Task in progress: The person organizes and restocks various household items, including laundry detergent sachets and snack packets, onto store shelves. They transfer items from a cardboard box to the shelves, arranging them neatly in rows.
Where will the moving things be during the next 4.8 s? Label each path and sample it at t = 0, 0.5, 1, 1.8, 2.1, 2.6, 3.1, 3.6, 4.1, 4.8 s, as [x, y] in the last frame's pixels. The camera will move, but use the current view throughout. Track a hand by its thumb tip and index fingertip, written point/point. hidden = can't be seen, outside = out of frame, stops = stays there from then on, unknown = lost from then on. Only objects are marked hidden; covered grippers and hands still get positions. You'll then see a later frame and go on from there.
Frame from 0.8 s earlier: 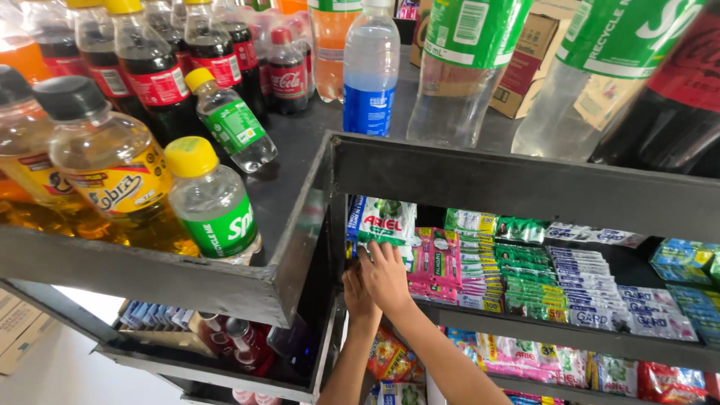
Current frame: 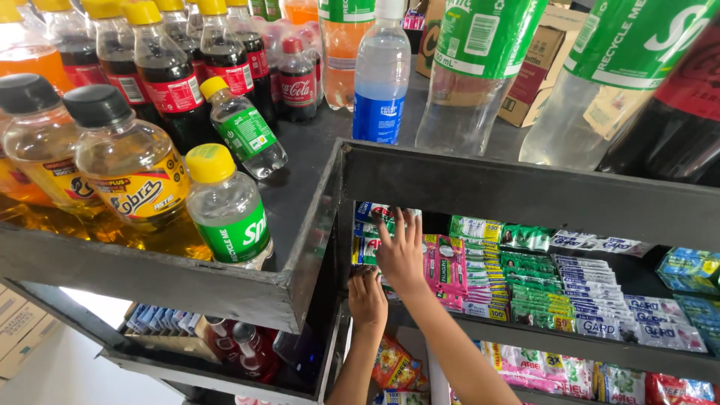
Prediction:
green and white Ariel detergent sachets: [382, 227] [385, 242] [385, 228] [395, 245] stops
red and white Ariel detergent sachets: [403, 398] hidden hidden outside outside outside [414, 403] [413, 383] [414, 372] [415, 380]
left hand: [376, 277]/[374, 269] [378, 278]/[373, 272] [376, 276]/[371, 267] [393, 400]/[387, 383] outside/[388, 393] outside/[380, 402] [409, 404]/outside [400, 373]/[395, 361] [387, 367]/[382, 355] [404, 387]/[391, 362]
right hand: [383, 241]/[381, 218] [404, 210]/[400, 209] [368, 257]/[368, 228] outside/[401, 389] outside [444, 385]/[438, 380] [450, 380]/[446, 372] [434, 381]/[426, 369] [444, 374]/[433, 372] [432, 402]/[429, 370]

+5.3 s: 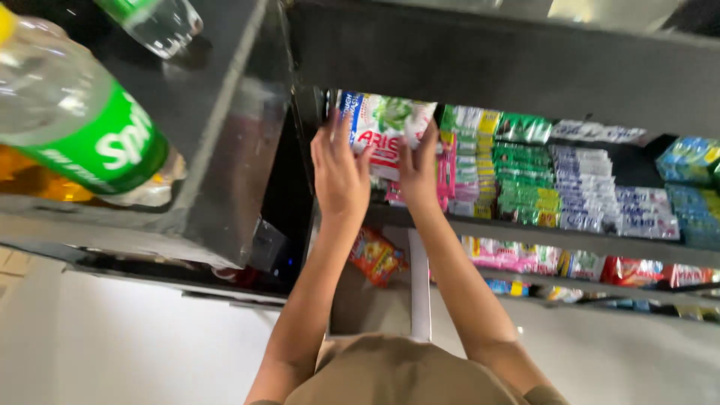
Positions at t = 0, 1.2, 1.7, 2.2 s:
red and white Ariel detergent sachets: [385, 132] [368, 129] stops
left hand: [378, 152]/[348, 121] [372, 262]/[370, 262] [371, 258]/[369, 264] [375, 254]/[376, 259]
right hand: [401, 141]/[424, 114] [390, 258]/[386, 251] [386, 296]/[388, 284] [402, 293]/[403, 285]

